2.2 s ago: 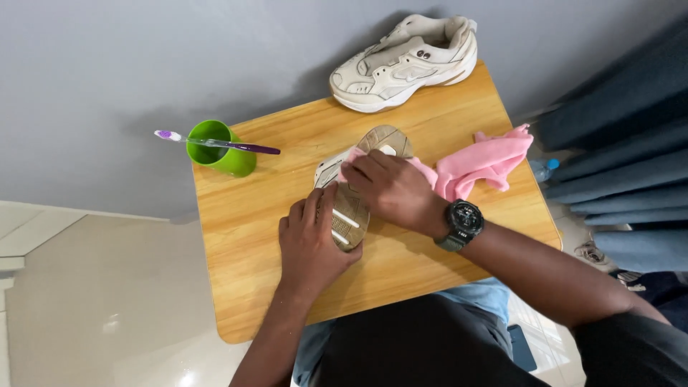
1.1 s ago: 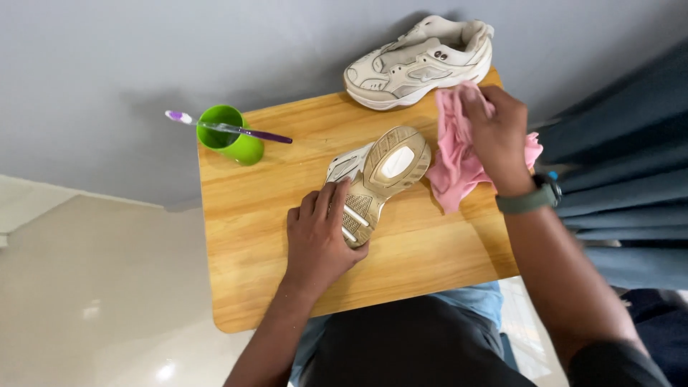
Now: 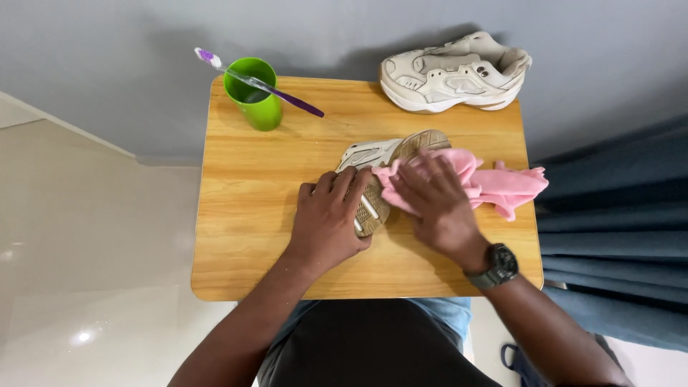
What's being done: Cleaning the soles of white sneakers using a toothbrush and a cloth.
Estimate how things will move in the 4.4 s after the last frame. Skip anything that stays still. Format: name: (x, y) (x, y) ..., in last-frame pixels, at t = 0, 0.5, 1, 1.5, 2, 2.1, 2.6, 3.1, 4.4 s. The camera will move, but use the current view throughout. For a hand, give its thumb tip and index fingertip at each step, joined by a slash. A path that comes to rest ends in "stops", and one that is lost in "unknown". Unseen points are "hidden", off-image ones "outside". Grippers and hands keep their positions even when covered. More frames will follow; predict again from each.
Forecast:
white sneaker: (385, 177) (384, 178) (386, 178) (387, 179) (389, 177) (389, 176) (386, 178) (392, 178) (367, 185)
pink cloth: (475, 183) (481, 188) (487, 189) (488, 186) (487, 188) (498, 187) (481, 188) (458, 194) (463, 215)
left hand: (363, 232)/(368, 170) (363, 232)/(369, 170) (365, 233)/(370, 168) (364, 232)/(369, 167) (365, 231)/(370, 166) (367, 233)/(372, 168) (365, 232)/(370, 168) (365, 232)/(374, 166) (373, 257)/(349, 148)
right hand: (408, 207)/(391, 179) (416, 220)/(405, 195) (419, 213)/(413, 190) (427, 180)/(417, 166) (411, 195)/(413, 190) (449, 160)/(448, 150) (419, 169)/(417, 163) (472, 145)/(476, 137) (424, 188)/(425, 175)

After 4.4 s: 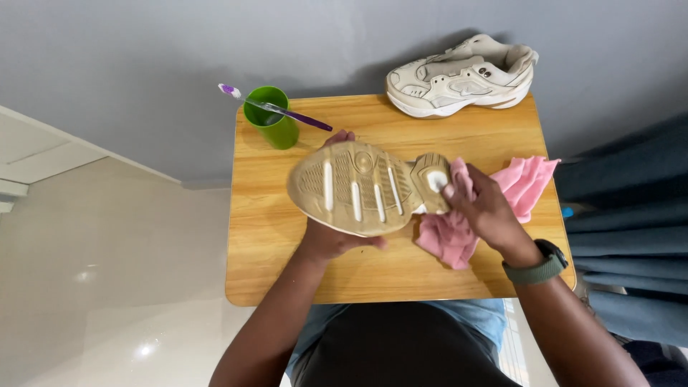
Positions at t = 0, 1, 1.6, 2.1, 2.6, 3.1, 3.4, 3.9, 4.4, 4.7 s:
white sneaker: (371, 189) (426, 132) (405, 197) (408, 196) (411, 192) (410, 191) (413, 190) (408, 189) (413, 183) (411, 182)
pink cloth: (473, 213) (494, 215) (500, 210) (487, 215) (512, 210) (512, 209) (501, 214) (488, 205) (507, 207) (481, 218)
left hand: (383, 257)/(352, 156) (386, 108)/(411, 97) (423, 155)/(417, 163) (412, 171)/(415, 151) (428, 214)/(423, 158) (420, 214)/(416, 156) (420, 216)/(418, 158) (389, 187)/(364, 168) (388, 198)/(382, 194) (382, 199)/(374, 196)
right hand: (431, 189)/(433, 177) (436, 226)/(442, 231) (426, 217)/(415, 217) (501, 170)/(502, 150) (429, 197)/(429, 188) (430, 191)/(437, 190) (447, 158)/(448, 160) (529, 155)/(530, 146) (430, 200)/(429, 181) (465, 175)/(465, 166)

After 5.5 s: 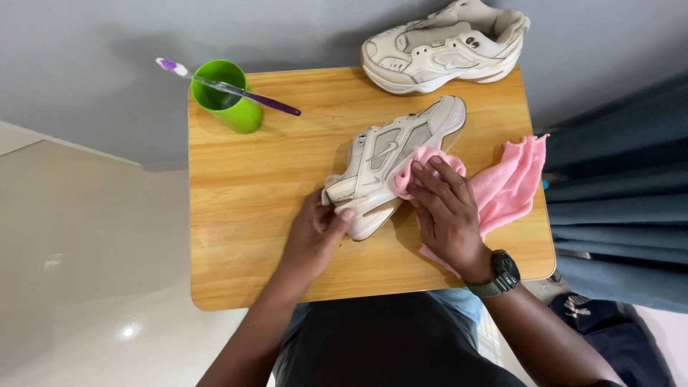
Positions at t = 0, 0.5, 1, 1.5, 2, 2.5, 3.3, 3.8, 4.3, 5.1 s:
white sneaker: (393, 163) (421, 159) (418, 160) (404, 151) (403, 148) (396, 135) stops
pink cloth: (492, 193) (481, 212) (497, 199) (492, 183) (472, 195) (481, 173) (460, 192) (458, 189) (451, 178) (453, 177)
left hand: (356, 211)/(335, 185) (378, 185)/(361, 160) (399, 223)/(363, 147) (393, 174)/(367, 150) (390, 168)/(365, 150) (377, 149)/(362, 138) (386, 153)/(365, 146) (384, 155)/(362, 145) (374, 150)/(360, 142) (371, 148)/(359, 138)
right hand: (414, 195)/(408, 189) (382, 237)/(375, 231) (582, 166)/(581, 173) (453, 163)/(445, 145) (452, 152)/(459, 140) (447, 162)/(443, 162) (477, 113)/(474, 116) (483, 119)/(479, 117) (458, 138)/(455, 137) (424, 157)/(423, 155)

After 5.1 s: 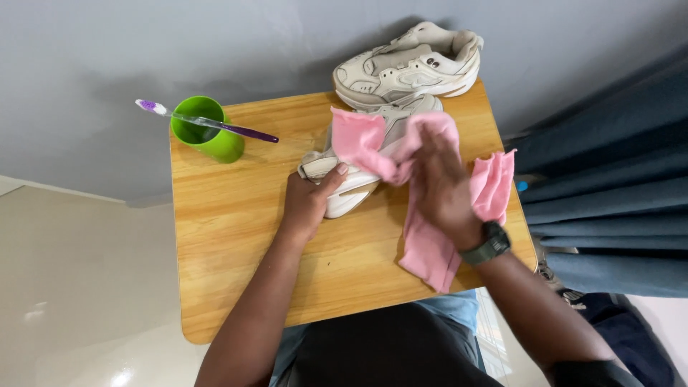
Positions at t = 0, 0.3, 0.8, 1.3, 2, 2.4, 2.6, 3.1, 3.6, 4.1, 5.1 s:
pink cloth: (430, 188) (428, 189) (430, 189) (434, 188) (428, 187) (427, 203) (423, 231) (478, 177) (443, 185) (455, 197) (437, 197)
left hand: (350, 168)/(338, 159) (351, 170)/(338, 160) (357, 176)/(337, 165) (352, 170)/(337, 159) (355, 173)/(340, 165) (331, 183)/(334, 169) (351, 164)/(337, 158) (345, 169)/(345, 164) (352, 162)/(339, 160) (357, 161)/(342, 159) (351, 158)/(339, 164)
right hand: (401, 172)/(400, 169) (428, 136)/(425, 137) (432, 126)/(438, 102) (435, 100)/(435, 103) (414, 149)/(416, 120) (356, 227)/(343, 217) (339, 261)/(325, 260) (597, 145)/(571, 141) (360, 194)/(352, 182) (386, 181)/(399, 162) (364, 204)/(342, 198)

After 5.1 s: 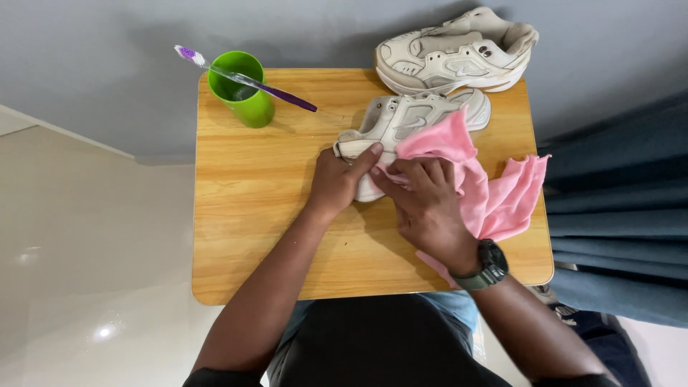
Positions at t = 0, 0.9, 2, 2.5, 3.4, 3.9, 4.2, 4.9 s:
white sneaker: (409, 134) (413, 139) (419, 143) stops
pink cloth: (473, 188) (483, 188) (486, 190) (492, 198) (476, 194) (481, 183) (493, 188) (503, 203)
left hand: (392, 136)/(372, 143) (395, 146)/(377, 150) (377, 154)/(375, 165) (375, 156)/(375, 162) (378, 160)/(379, 156) (378, 152)/(375, 159) (376, 153)/(374, 163) (370, 160)/(370, 165)
right hand: (395, 187)/(373, 177) (425, 192)/(398, 180) (423, 203)/(395, 186) (427, 209)/(419, 184) (529, 141)/(535, 142) (399, 182)/(389, 175) (411, 174)/(402, 157) (411, 189)/(408, 175)

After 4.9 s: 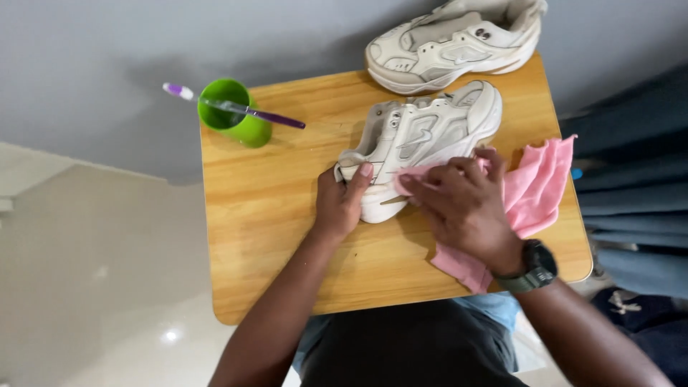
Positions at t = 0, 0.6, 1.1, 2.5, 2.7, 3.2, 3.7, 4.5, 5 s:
white sneaker: (419, 145) (417, 146) (415, 148) (420, 156) (421, 157) (424, 155) (421, 150) (415, 149) (426, 161)
pink cloth: (514, 204) (516, 207) (517, 201) (502, 204) (492, 205) (486, 207) (546, 177) (489, 201) (514, 188)
left hand: (368, 169)/(371, 173) (369, 167)/(371, 165) (370, 172)/(370, 172) (383, 183)/(376, 173) (388, 186)/(377, 172) (379, 180)/(374, 171) (373, 169)/(371, 179) (377, 174)/(374, 171) (400, 190)/(384, 169)
right hand: (412, 197)/(407, 182) (425, 180)/(441, 140) (404, 193)/(424, 139) (430, 174)/(448, 124) (450, 165)/(465, 118) (502, 194)/(498, 165) (640, 180)/(656, 154) (472, 165)/(488, 127) (436, 184)/(473, 131)

